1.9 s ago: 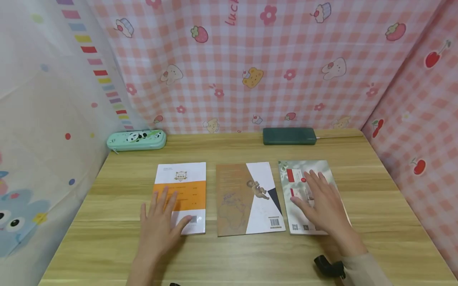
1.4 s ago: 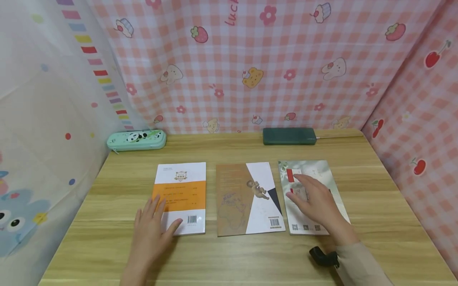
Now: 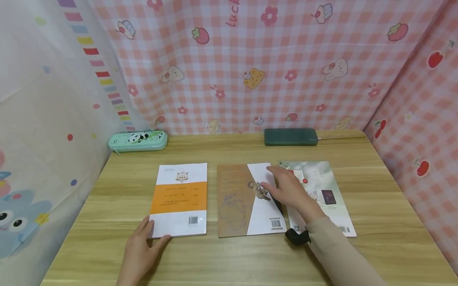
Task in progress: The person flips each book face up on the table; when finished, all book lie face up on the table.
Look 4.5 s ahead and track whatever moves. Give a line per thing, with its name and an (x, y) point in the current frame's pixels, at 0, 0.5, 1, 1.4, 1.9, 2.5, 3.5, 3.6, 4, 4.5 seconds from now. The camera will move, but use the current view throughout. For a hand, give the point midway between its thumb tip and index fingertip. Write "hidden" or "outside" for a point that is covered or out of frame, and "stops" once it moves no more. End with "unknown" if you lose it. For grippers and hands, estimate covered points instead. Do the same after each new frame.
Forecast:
right hand: (261, 174) (250, 171) (240, 167) (235, 164) (225, 164) (215, 164) (205, 166) (205, 165) (207, 165) (202, 166)

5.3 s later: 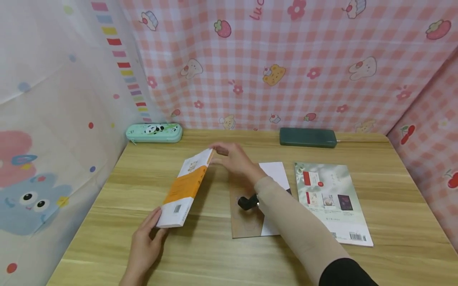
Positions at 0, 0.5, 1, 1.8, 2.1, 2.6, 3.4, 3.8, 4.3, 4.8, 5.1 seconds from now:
orange and white book with illustrated cover: (186, 186) (184, 182) (179, 183) (181, 189) (179, 190) (180, 194) (184, 199) stops
left hand: (165, 214) (166, 216) (164, 215) (162, 217) (158, 214) (151, 214) (150, 213) (148, 204) (144, 193) (148, 191) (148, 197)
right hand: (208, 155) (205, 148) (205, 144) (204, 144) (201, 145) (197, 155) (198, 165) (205, 167) (210, 181) (215, 186) (215, 181)

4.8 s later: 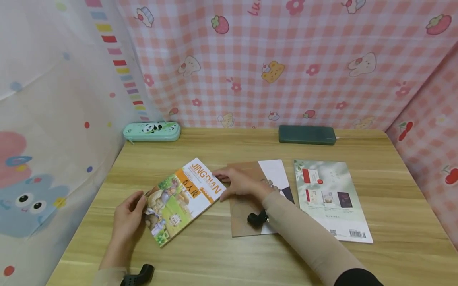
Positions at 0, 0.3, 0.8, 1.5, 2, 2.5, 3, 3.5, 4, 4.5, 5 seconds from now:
left hand: (147, 191) (146, 197) (150, 205) (162, 211) (163, 213) (162, 211) (165, 202) (188, 197) (204, 198) (225, 206) (237, 217)
right hand: (214, 185) (214, 180) (215, 168) (210, 169) (208, 166) (209, 166) (215, 163) (228, 162) (238, 163) (248, 162) (260, 162)

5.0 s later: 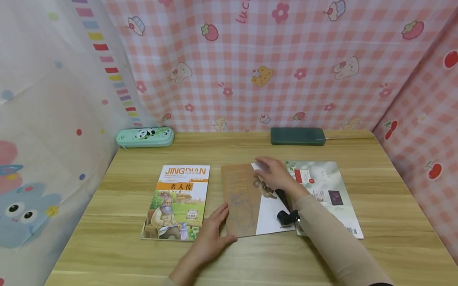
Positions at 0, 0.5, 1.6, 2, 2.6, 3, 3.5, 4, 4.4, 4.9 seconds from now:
brown and white Da Vinci art book: (255, 199) (256, 198) (255, 198) (255, 198) (255, 198) (256, 199) (256, 198) (256, 194) (250, 185) (245, 178)
left hand: (232, 218) (230, 217) (230, 218) (230, 218) (232, 219) (233, 219) (235, 221) (232, 217) (224, 208) (225, 207)
right hand: (253, 163) (261, 164) (272, 164) (272, 165) (274, 163) (275, 167) (274, 165) (273, 160) (270, 150) (270, 135)

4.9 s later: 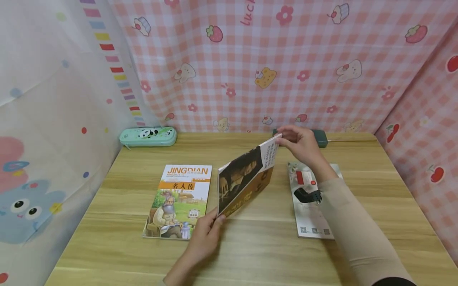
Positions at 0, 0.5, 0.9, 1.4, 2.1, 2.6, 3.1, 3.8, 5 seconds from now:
brown and white Da Vinci art book: (247, 178) (246, 182) (248, 188) (246, 191) (246, 197) (246, 198) (246, 198) (245, 199) (247, 194)
left hand: (227, 206) (229, 212) (229, 211) (216, 207) (218, 204) (213, 195) (206, 189) (207, 184) (223, 200)
right hand: (273, 136) (268, 139) (263, 144) (254, 148) (253, 155) (258, 164) (263, 176) (270, 190) (270, 173)

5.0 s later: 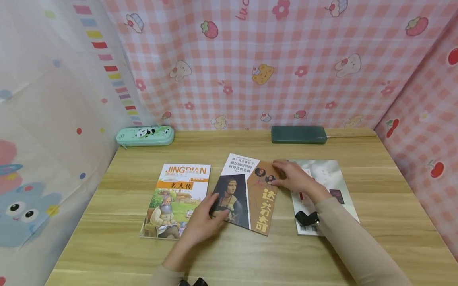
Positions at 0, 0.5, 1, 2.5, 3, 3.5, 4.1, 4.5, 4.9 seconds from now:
left hand: (222, 199) (224, 200) (227, 203) (253, 196) (273, 203) (291, 212) (300, 219) stops
right hand: (268, 171) (267, 167) (264, 168) (287, 161) (299, 160) (310, 161) (316, 162) (321, 162) (322, 162)

